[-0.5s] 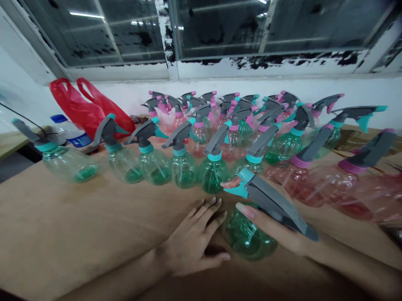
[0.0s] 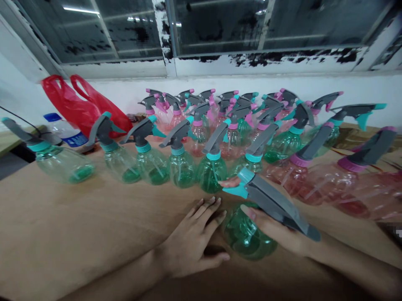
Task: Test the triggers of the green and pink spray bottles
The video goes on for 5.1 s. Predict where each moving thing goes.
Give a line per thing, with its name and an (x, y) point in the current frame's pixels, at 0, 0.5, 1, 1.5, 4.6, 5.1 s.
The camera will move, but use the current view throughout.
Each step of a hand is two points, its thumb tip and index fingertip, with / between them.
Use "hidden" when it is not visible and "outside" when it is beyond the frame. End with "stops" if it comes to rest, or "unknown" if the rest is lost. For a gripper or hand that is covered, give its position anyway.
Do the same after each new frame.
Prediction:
right hand: (244, 209)/(228, 193) (240, 214)/(231, 198) (235, 217)/(231, 199) (237, 216)/(234, 201) (236, 218)/(224, 190) (238, 227)/(221, 189)

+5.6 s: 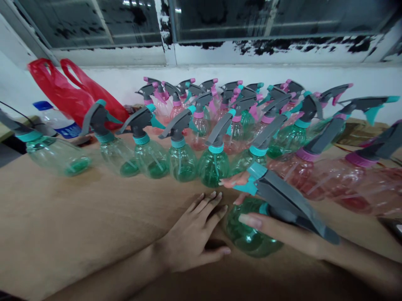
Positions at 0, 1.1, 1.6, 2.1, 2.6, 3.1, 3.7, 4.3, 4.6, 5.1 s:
green spray bottle with grey and teal trigger head: (261, 218) (265, 223) (264, 223) (265, 224) (265, 224) (265, 224) (265, 224) (226, 246) (113, 263) (1, 228)
left hand: (231, 255)/(227, 208) (230, 254)/(227, 208) (230, 255)/(227, 209) (230, 254)/(228, 209) (231, 254)/(227, 209) (231, 255)/(228, 208) (231, 255)/(229, 209) (211, 271)/(206, 206) (145, 291)/(133, 224) (51, 228)/(51, 204)
right hand: (239, 217)/(229, 189) (246, 205)/(244, 214) (240, 215)/(228, 191) (243, 213)/(230, 190) (240, 212)/(227, 189) (242, 211)/(231, 191) (244, 209)/(237, 202) (207, 233)/(196, 201) (79, 258)/(88, 207) outside/(1, 198)

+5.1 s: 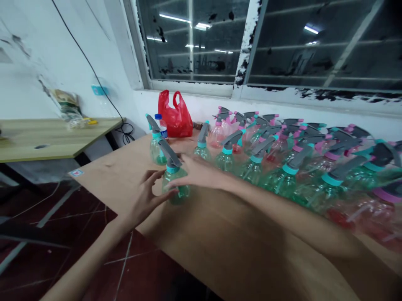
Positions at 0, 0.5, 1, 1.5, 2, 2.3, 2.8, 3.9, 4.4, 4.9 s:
green spray bottle with grey and teal trigger head: (175, 177) (173, 157) (176, 151) (178, 146) stops
green spray bottle with grey and teal trigger head: (202, 150) (202, 150) (199, 154) (195, 162) (230, 217) (256, 221) (304, 229) (346, 244) (345, 235) (341, 234)
left hand: (176, 189)/(169, 174) (173, 164)/(167, 153) (176, 157)/(170, 146) (175, 166)/(169, 154) (237, 248)/(228, 197) (280, 264)/(263, 206) (332, 282)/(308, 212) (298, 269)/(289, 219) (295, 263)/(288, 219) (297, 260)/(289, 219)
right hand: (167, 184)/(168, 162) (190, 123)/(204, 116) (194, 132)/(199, 128) (190, 140)/(188, 138) (233, 199)/(215, 178) (324, 253)/(287, 172) (322, 239)/(297, 189) (343, 219)/(338, 217) (338, 214)/(322, 194) (336, 213)/(319, 192)

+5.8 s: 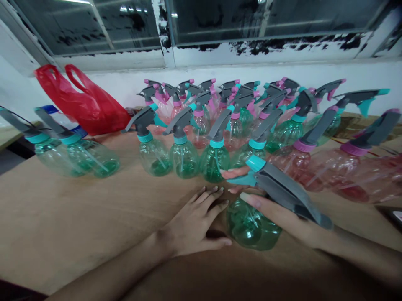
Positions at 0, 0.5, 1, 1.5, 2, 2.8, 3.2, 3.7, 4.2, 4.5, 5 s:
right hand: (242, 199)/(229, 178) (243, 198)/(229, 179) (247, 195)/(243, 195) (247, 196)/(234, 180) (246, 197)/(235, 180) (246, 197)/(234, 179) (245, 197)/(235, 181) (247, 196)/(240, 186) (249, 198)/(242, 185) (246, 198)/(234, 181) (246, 199)/(235, 181)

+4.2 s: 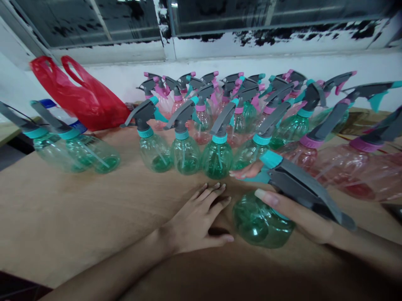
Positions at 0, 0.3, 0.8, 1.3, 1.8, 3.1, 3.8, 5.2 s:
green spray bottle with grey and teal trigger head: (272, 208) (271, 208) (271, 208) (271, 207) (270, 207) (270, 207) (269, 207) (172, 226)
left hand: (234, 243)/(230, 199) (234, 243)/(230, 199) (234, 242)/(230, 199) (233, 243)/(229, 198) (233, 243)/(230, 200) (233, 243)/(230, 199) (233, 243)/(231, 199) (188, 255)/(174, 200)
right hand: (254, 196)/(246, 182) (251, 196)/(238, 178) (251, 196)/(239, 178) (250, 194)/(241, 178) (251, 195)/(243, 178) (250, 195)/(240, 174) (251, 197)/(241, 175) (149, 218)/(140, 184)

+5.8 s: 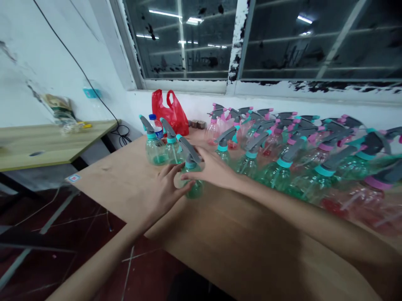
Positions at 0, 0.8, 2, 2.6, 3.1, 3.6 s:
green spray bottle with grey and teal trigger head: (192, 174) (195, 154) (198, 150) stops
green spray bottle with grey and teal trigger head: (222, 155) (218, 158) (273, 214) (335, 231) (342, 225) (342, 225)
left hand: (193, 180)/(187, 166) (195, 158)/(190, 148) (298, 243)/(276, 201) (389, 299)/(332, 210) (286, 250)/(283, 210) (287, 248)/(282, 211)
right hand: (182, 175)/(184, 148) (209, 150)/(220, 137) (321, 236)/(310, 190) (342, 214)/(326, 192) (334, 202)/(321, 188) (330, 209)/(313, 186)

